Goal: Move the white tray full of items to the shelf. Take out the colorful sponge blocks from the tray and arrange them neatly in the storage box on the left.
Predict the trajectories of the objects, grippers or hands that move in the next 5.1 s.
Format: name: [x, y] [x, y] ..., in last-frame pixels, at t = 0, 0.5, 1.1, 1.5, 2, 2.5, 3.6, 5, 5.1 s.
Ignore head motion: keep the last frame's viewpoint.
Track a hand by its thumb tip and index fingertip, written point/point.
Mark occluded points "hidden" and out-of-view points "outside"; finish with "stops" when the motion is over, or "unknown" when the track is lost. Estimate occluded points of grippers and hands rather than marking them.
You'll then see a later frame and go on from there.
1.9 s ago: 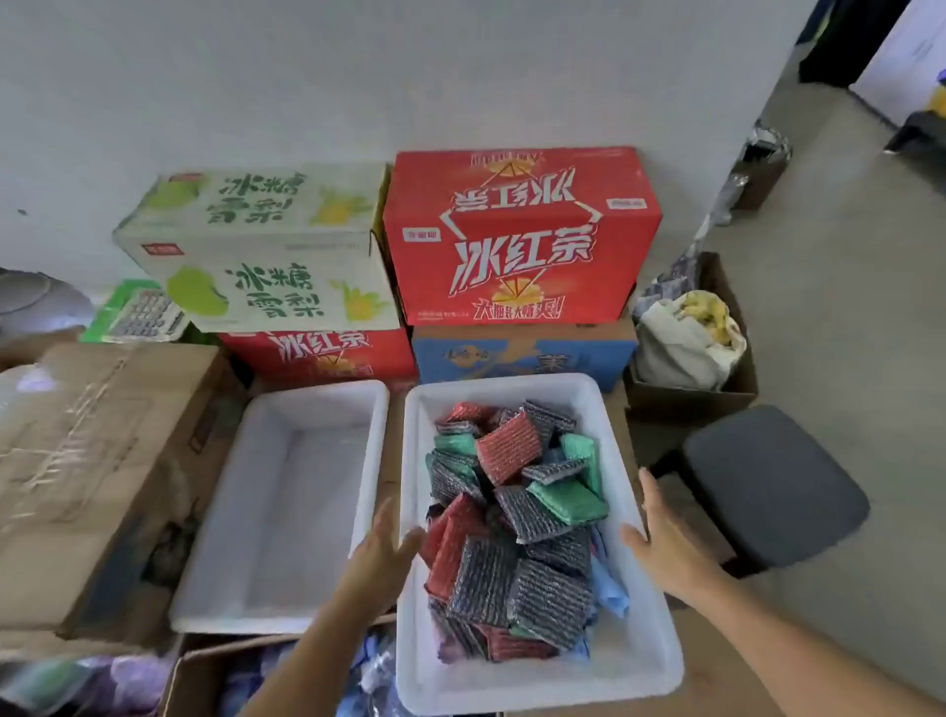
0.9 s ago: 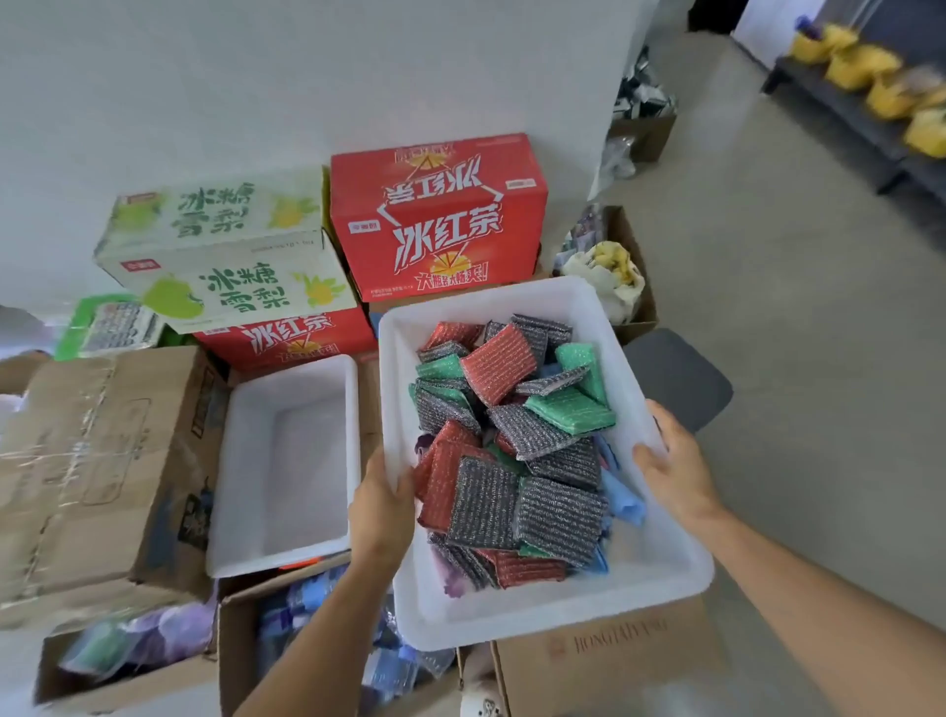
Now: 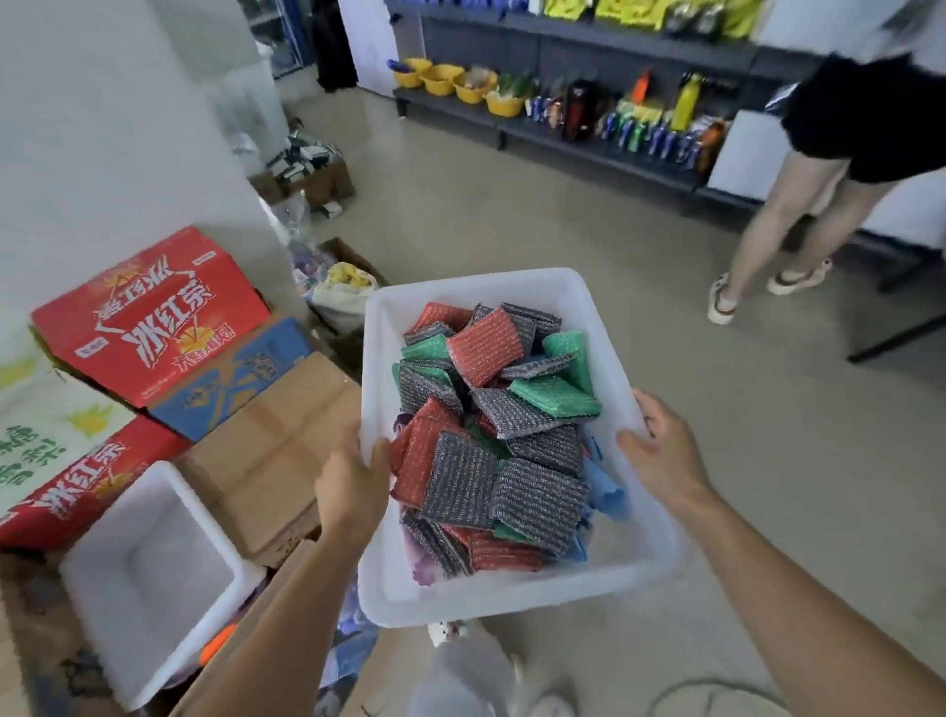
white plastic tray: [510, 444] [726, 419] outside outside outside outside hidden hidden hidden
left hand: [379, 435]/[369, 416] [610, 352]/[598, 338] outside outside outside outside outside unknown
right hand: [623, 436]/[627, 392] [860, 475]/[884, 436] outside outside outside outside unknown

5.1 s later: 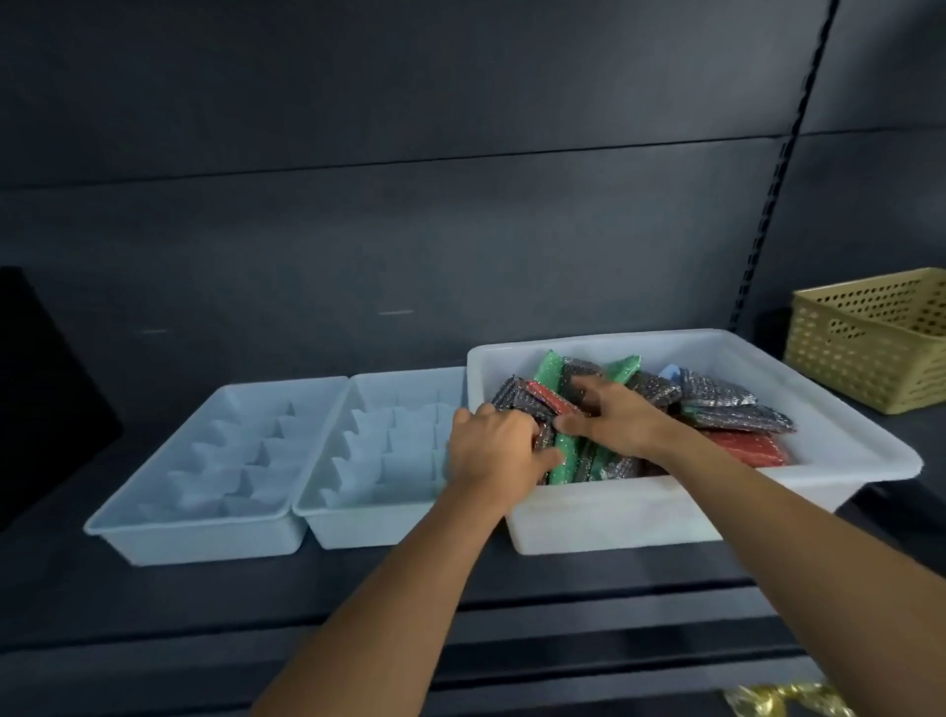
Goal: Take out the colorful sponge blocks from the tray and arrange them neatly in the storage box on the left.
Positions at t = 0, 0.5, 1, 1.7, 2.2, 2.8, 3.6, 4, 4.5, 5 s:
gray sponge: [520, 402] [504, 385] [286, 405] [250, 388] [258, 405] [242, 396] [250, 394] stops
red sponge: [551, 399] [571, 339] [366, 361] [323, 378] [277, 376] [251, 414] stops
gray sponge: hidden hidden hidden hidden hidden hidden hidden [544, 410] [445, 335] [230, 377]
dark gray sponge: hidden hidden hidden hidden hidden hidden hidden [569, 375] [529, 324] [318, 356]
left hand: [561, 442]/[528, 448] [485, 366]/[485, 376] [259, 383]/[267, 384] [237, 376]/[248, 367] [232, 391]/[250, 392] [202, 402]/[220, 377] [407, 375]/[422, 358] [527, 417]/[548, 384] [431, 345]/[434, 350] [216, 387]/[216, 385]
right hand: [553, 423]/[569, 378] [600, 331]/[594, 332] [372, 363]/[371, 365] [320, 386]/[323, 387] [278, 382]/[273, 378] [256, 398]/[254, 399] [477, 369]/[478, 362] [571, 384]/[596, 369] [534, 313]/[562, 295] [326, 358]/[341, 351]

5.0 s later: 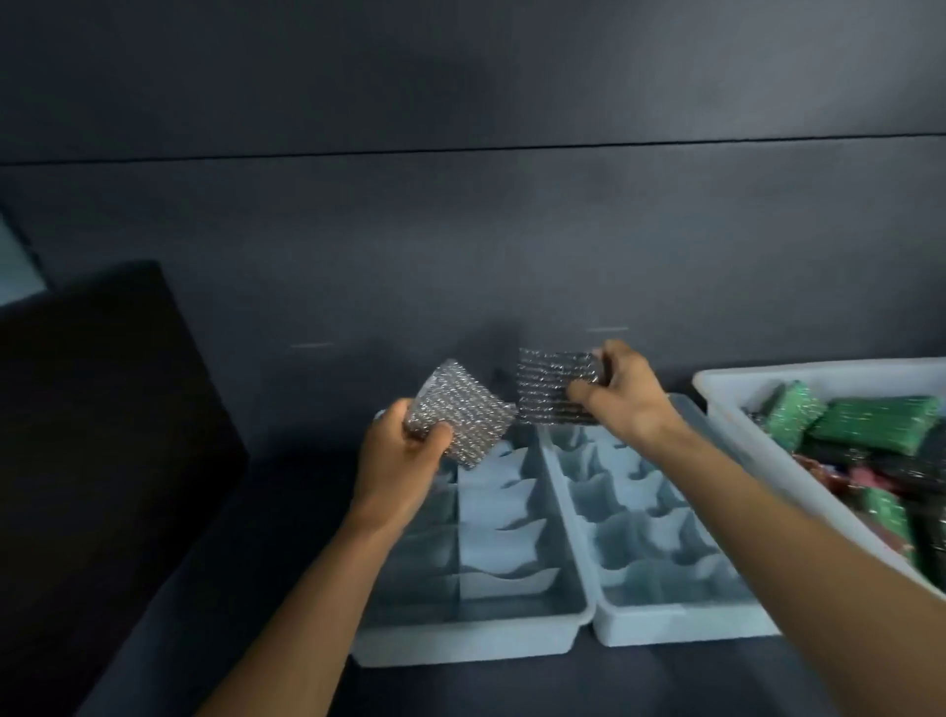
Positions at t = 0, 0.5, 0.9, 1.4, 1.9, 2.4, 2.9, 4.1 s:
gray sponge: [461, 412] [323, 428] [332, 446] [325, 446] [321, 448] [343, 434] [399, 467] [454, 450]
dark gray sponge: [559, 386] [425, 430] [422, 433] [414, 435] [417, 444] [426, 442] [409, 438] [409, 438]
green sponge: [875, 423] hidden hidden hidden hidden hidden hidden [855, 423]
left hand: [444, 426]/[445, 423] [314, 441]/[306, 437] [326, 456]/[323, 448] [319, 455]/[317, 445] [314, 461]/[314, 451] [336, 450]/[335, 440] [376, 491]/[365, 444] [843, 454]/[831, 441]
right hand: [570, 389]/[587, 380] [452, 436]/[453, 423] [442, 436]/[449, 426] [422, 428]/[427, 419] [444, 450]/[430, 424] [418, 417]/[421, 416] [432, 456]/[429, 449] [901, 416]/[917, 384]

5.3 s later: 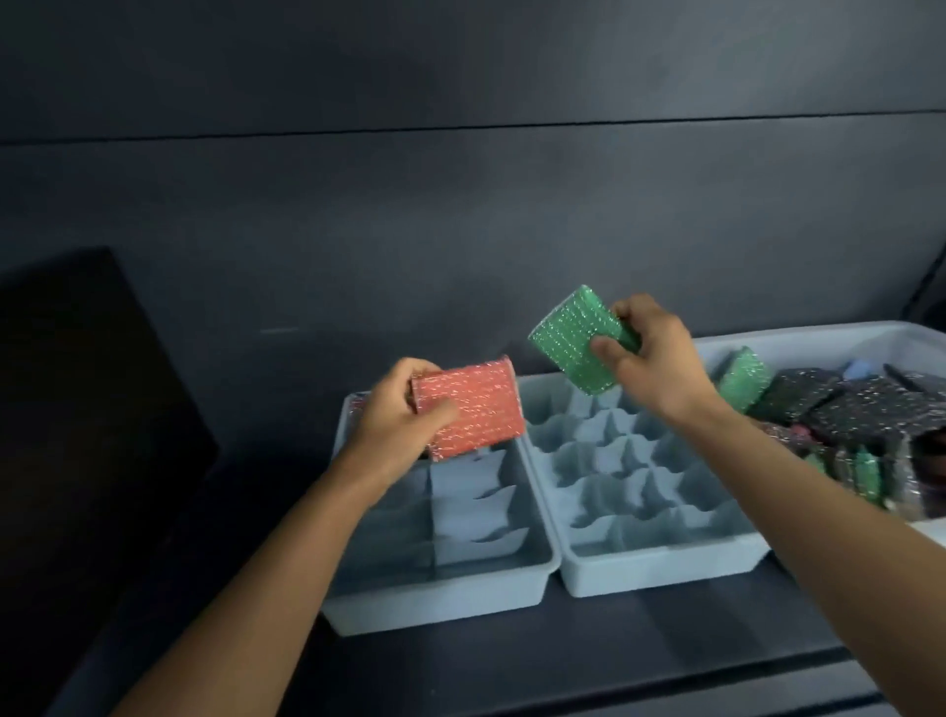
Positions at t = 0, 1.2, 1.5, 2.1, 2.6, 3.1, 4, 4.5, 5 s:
red sponge: [469, 408] [364, 453] [359, 431] [376, 431] stops
green sponge: [582, 340] [387, 437] [366, 456] [376, 448] stops
gray sponge: hidden hidden hidden hidden hidden [770, 447] [509, 402] [297, 391] [291, 401]
dark gray sponge: hidden hidden hidden hidden hidden [847, 485] [588, 379] [411, 403] [366, 481]
left hand: [454, 409]/[447, 381] [342, 440]/[356, 419] [315, 436]/[348, 421] [450, 414]/[455, 386] [789, 407]/[791, 393] [788, 436]/[768, 426] [486, 399]/[485, 360] [263, 400]/[275, 393] [263, 413]/[240, 390]
right hand: [595, 339]/[606, 327] [398, 434]/[392, 412] [377, 440]/[363, 433] [511, 433]/[503, 409] [864, 435]/[826, 431] [848, 493]/[817, 467] [601, 376]/[607, 356] [443, 414]/[453, 401] [393, 467]/[387, 460]

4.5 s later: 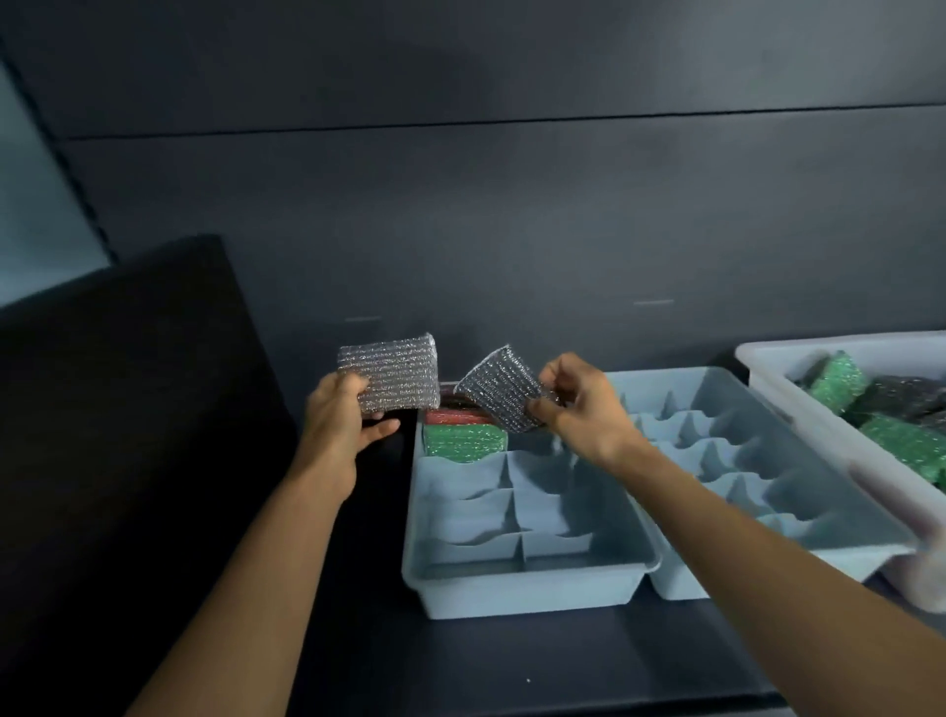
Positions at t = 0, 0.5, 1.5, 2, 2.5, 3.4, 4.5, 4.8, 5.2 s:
gray sponge: [389, 374] [383, 384] [467, 475] [459, 464] stops
dark gray sponge: [504, 390] [453, 466] [464, 447] stops
green sponge: [837, 381] [837, 381] [837, 381] [837, 381] [848, 381] [712, 343] [381, 399] [401, 409] [471, 483]
green sponge: [902, 444] [902, 444] [902, 444] [902, 444] [868, 456] [848, 360] [463, 460] [454, 478] hidden
left hand: [361, 381]/[373, 375] [363, 394]/[340, 371] [447, 464]/[451, 446] [755, 424]/[737, 405] [879, 379]/[844, 344] [719, 350]/[716, 313] [362, 417]/[347, 384] [379, 430]/[367, 393] [450, 478]/[469, 451]
right hand: [533, 404]/[548, 389] [478, 454]/[473, 447] [542, 444]/[499, 424] [798, 409]/[759, 387] [888, 447]/[891, 418] [889, 341]/[899, 322] [491, 462]/[494, 452] [484, 476]/[481, 470] [520, 478]/[484, 443]

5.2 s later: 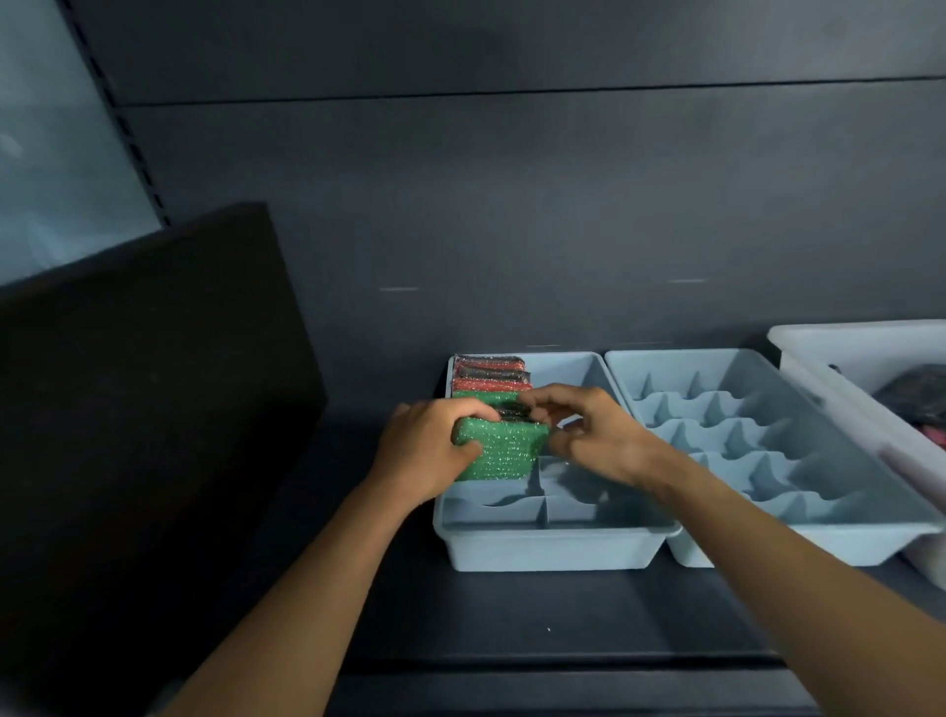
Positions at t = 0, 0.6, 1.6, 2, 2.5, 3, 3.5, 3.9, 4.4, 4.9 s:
green sponge: [501, 448] [519, 461] [512, 452] stops
gray sponge: hidden hidden [874, 420] [903, 317] [646, 313] [433, 331] [466, 402] [496, 474] [524, 483] [533, 476]
dark gray sponge: hidden hidden outside outside [735, 343] [508, 435] [490, 479] [512, 452] stops
left hand: [483, 439]/[502, 414] [561, 419]/[550, 389] [865, 397]/[863, 377] [878, 317]/[856, 312] [614, 320]/[616, 311] [418, 337]/[411, 322] [445, 406]/[438, 374] [488, 464]/[500, 439] [541, 443]/[535, 422] [942, 398]/[937, 376]
right hand: [550, 443]/[516, 408] [611, 424]/[587, 397] outside outside [740, 351]/[772, 340] [522, 439]/[536, 423] [509, 469]/[507, 448] [558, 453]/[531, 439] [578, 439]/[549, 431] outside/[935, 372]

